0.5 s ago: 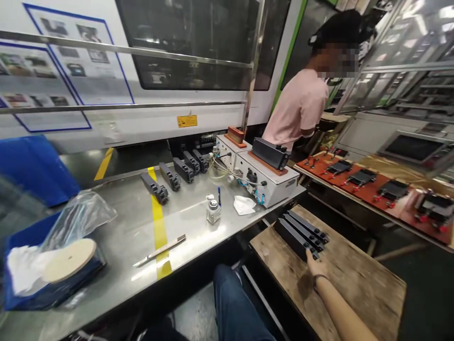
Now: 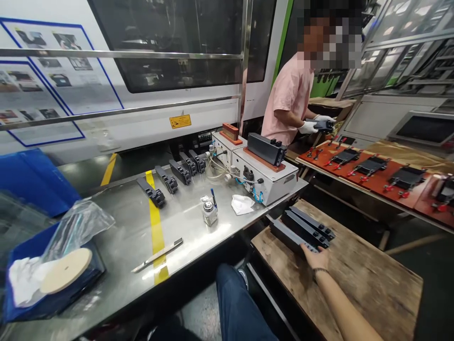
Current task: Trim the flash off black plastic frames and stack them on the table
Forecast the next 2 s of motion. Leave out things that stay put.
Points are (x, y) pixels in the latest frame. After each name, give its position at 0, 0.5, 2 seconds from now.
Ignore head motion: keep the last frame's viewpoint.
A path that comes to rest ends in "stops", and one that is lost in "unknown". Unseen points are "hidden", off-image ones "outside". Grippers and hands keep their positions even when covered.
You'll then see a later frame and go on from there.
black plastic frame: hidden (206, 313) outside
metal trimming knife: (158, 255) (158, 255) outside

